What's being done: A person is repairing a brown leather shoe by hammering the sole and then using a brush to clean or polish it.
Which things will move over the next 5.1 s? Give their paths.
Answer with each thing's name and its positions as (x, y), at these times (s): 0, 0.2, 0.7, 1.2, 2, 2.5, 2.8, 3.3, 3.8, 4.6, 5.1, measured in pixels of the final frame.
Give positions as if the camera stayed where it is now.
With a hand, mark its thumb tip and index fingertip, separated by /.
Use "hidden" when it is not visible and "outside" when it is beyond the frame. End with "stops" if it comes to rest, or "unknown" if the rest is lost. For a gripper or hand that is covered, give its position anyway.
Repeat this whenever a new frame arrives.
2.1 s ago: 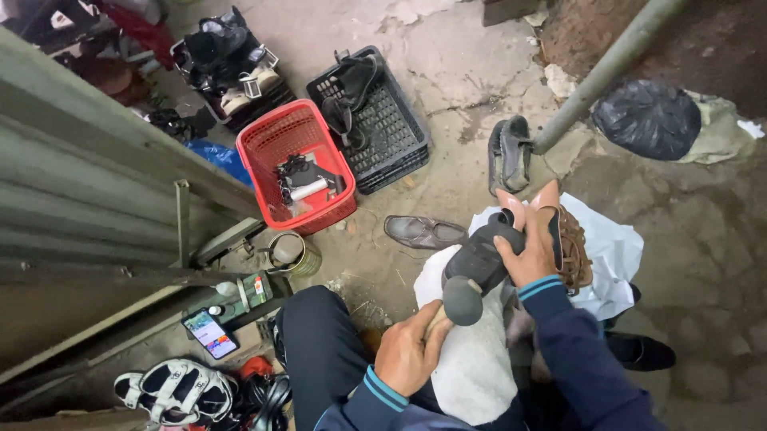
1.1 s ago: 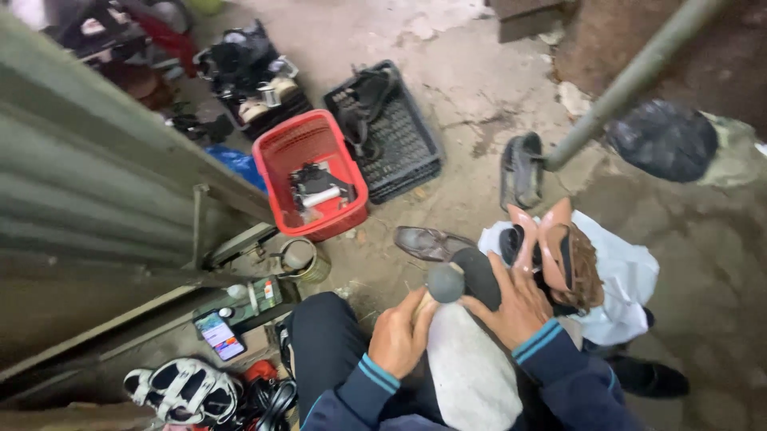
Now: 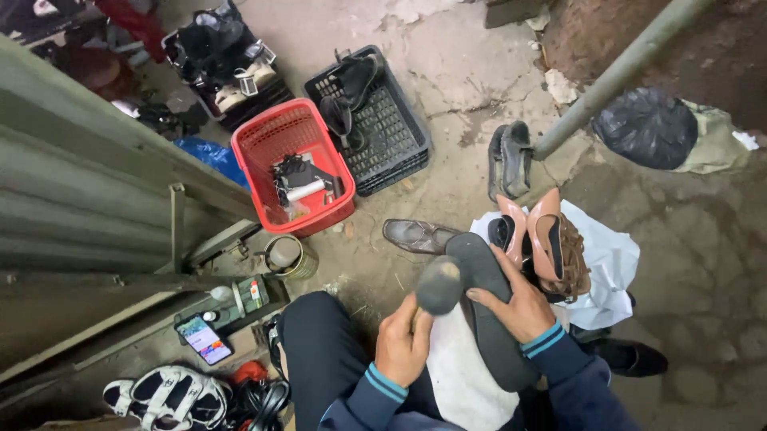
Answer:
wooden-handled hammer: (436, 292) (436, 293) (451, 314) (444, 311) (452, 342) (443, 332) (449, 333) (460, 328) (447, 313) (444, 312) (450, 320)
brown leather loafer: (491, 311) (491, 312) (492, 317) (482, 301) (483, 300) (486, 268) (495, 262) (508, 273) stops
left hand: (431, 310)/(434, 288) (428, 312)/(425, 285) (441, 332)/(444, 304) (438, 329)/(440, 304) (445, 360)/(446, 338) (432, 351)/(440, 334) (442, 350)/(447, 331) (452, 347)/(455, 333) (440, 333)/(443, 339) (439, 329)/(439, 339) (442, 339)/(442, 342)
right hand: (472, 292)/(492, 245) (478, 291)/(497, 246) (488, 291)/(505, 251) (473, 274)/(496, 239) (480, 280)/(502, 256) (485, 239)/(517, 237) (508, 237)/(531, 237) (519, 262)/(517, 258) (518, 264)/(525, 262) (520, 271)/(532, 262) (511, 264)/(540, 265)

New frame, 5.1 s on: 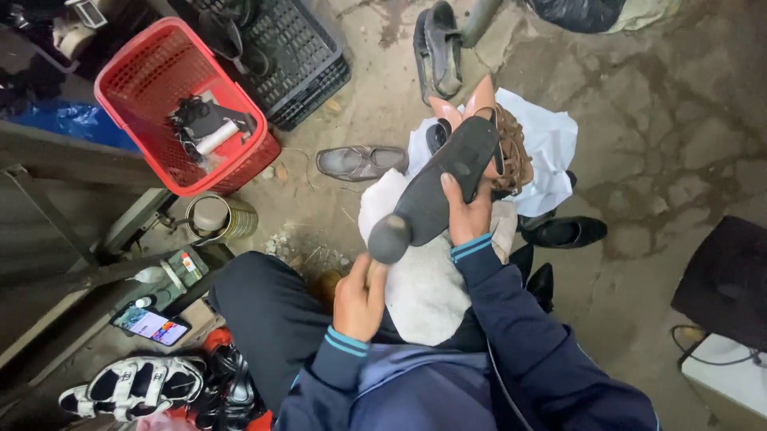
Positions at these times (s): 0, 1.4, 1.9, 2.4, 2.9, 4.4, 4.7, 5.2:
wooden-handled hammer: (386, 245) (375, 253) (371, 258) (344, 239) (357, 230) (329, 234) (363, 264) (380, 270)
brown leather loafer: (446, 180) (425, 187) (420, 194) (437, 246) (429, 253) (432, 235) (438, 236) (440, 240)
left hand: (379, 267)/(382, 270) (373, 271)/(372, 264) (369, 270)/(368, 267) (349, 255)/(357, 245) (360, 241)/(367, 237) (346, 249)/(346, 232) (378, 275)/(369, 248) (388, 282)/(378, 258)
right hand: (440, 169)/(473, 163) (410, 187)/(469, 131) (396, 220)/(386, 187) (421, 241)/(443, 214) (412, 245)/(438, 224) (413, 203)/(449, 191) (412, 203)/(445, 194) (418, 208)/(451, 194)

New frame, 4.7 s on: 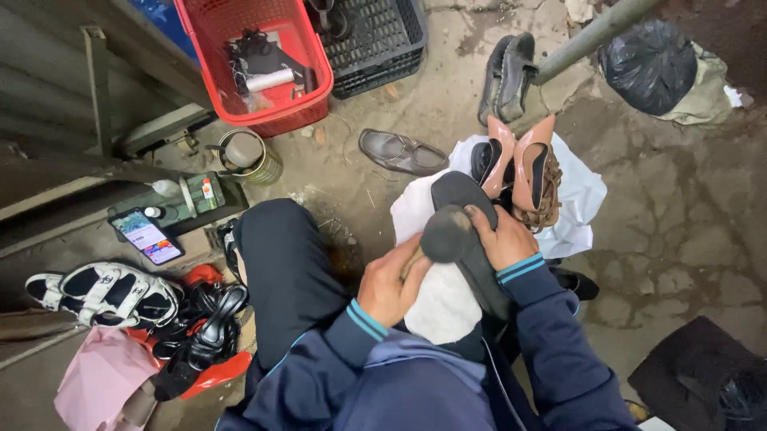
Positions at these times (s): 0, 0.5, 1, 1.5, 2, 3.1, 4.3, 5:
wooden-handled hammer: (440, 241) (440, 253) (238, 228) (276, 278) (246, 253) (246, 253) hidden hidden
brown leather loafer: (477, 243) (478, 247) (505, 256) (498, 238) (478, 248) (473, 245) (473, 242) (466, 252)
yellow shoe brush: hidden hidden hidden hidden (282, 267) (305, 273) (410, 184) (370, 227)
left hand: (430, 258)/(426, 231) (429, 268)/(421, 244) (255, 248)/(249, 234) (288, 299)/(284, 289) (270, 285)/(256, 257) (319, 288)/(302, 287) (428, 211)/(415, 182) (400, 243)/(374, 200)
right hand: (469, 204)/(492, 208) (475, 211)/(499, 209) (504, 268)/(519, 242) (477, 275)/(518, 240) (474, 294)/(498, 304) (468, 286)/(490, 282) (481, 303)/(497, 263) (489, 264)/(473, 254)

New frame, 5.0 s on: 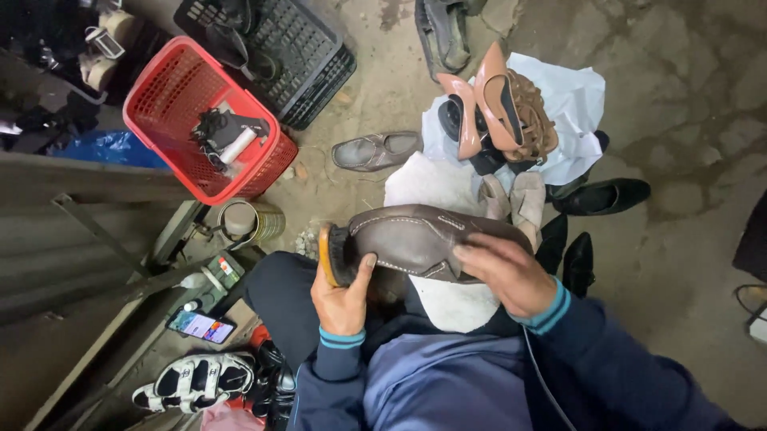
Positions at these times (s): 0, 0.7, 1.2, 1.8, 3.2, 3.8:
brown leather loafer: (429, 241) (426, 228) (422, 233) (415, 230) (443, 260) (442, 262)
yellow shoe brush: (333, 255) (389, 264) (365, 240) (391, 264) (343, 246) (348, 247)
left hand: (369, 257)/(327, 229) (395, 281)/(379, 249) (374, 256)/(355, 229) (398, 287)/(385, 252) (348, 260)/(328, 234) (353, 262)/(331, 237)
right hand: (450, 246)/(442, 236) (398, 184)/(380, 197) (407, 187)/(374, 199) (425, 184)/(374, 209) (367, 292)/(376, 251) (379, 306)/(371, 241)

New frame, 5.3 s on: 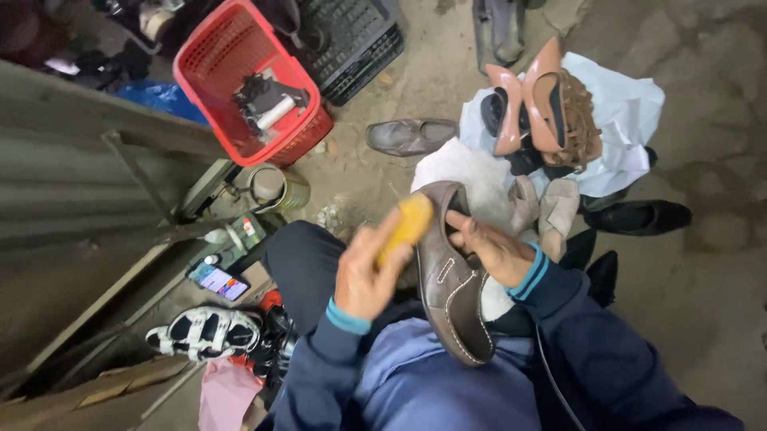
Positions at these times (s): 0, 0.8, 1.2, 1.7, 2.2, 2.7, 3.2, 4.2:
brown leather loafer: (451, 273) (491, 226) (491, 214) (492, 205) (453, 166) (475, 176) (491, 188) (460, 201)
yellow shoe brush: (404, 231) (437, 222) (426, 191) (431, 219) (402, 244) (424, 263) (449, 276) (420, 199)
left hand: (405, 249)/(396, 214) (443, 239)/(431, 202) (430, 207)/(415, 175) (436, 234)/(425, 201) (403, 260)/(393, 226) (425, 281)/(417, 244) (449, 298)/(443, 258) (417, 222)/(412, 184)
right hand: (470, 219)/(452, 210) (473, 207)/(475, 213) (462, 191)/(477, 202) (494, 198)/(479, 198) (434, 237)/(445, 234) (467, 261)/(484, 218) (500, 215)/(474, 210) (482, 256)/(473, 237)

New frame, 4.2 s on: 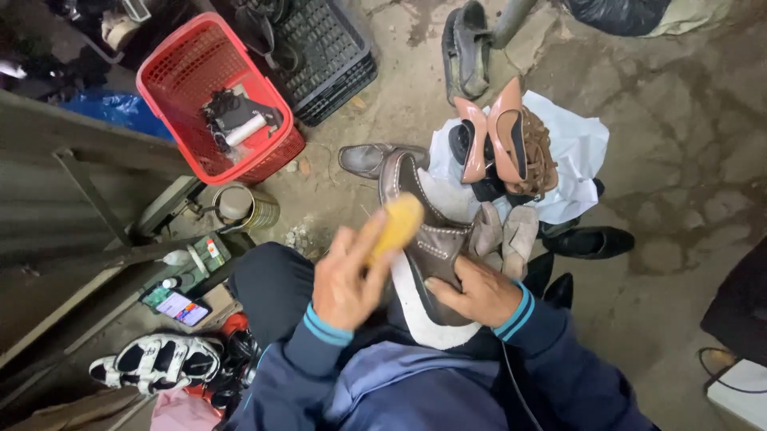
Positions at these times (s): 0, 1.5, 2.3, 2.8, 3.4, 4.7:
yellow shoe brush: (392, 232) (418, 262) (398, 221) (377, 219) (388, 220) (384, 217)
left hand: (389, 254)/(384, 218) (422, 279)/(427, 242) (398, 244)/(393, 208) (383, 240)/(376, 204) (387, 244)/(382, 207) (390, 237)/(368, 204)
right hand: (450, 283)/(442, 264) (433, 287)/(454, 291) (432, 286)/(445, 290) (432, 289)/(443, 287) (429, 281)/(449, 289) (439, 274)/(468, 294)

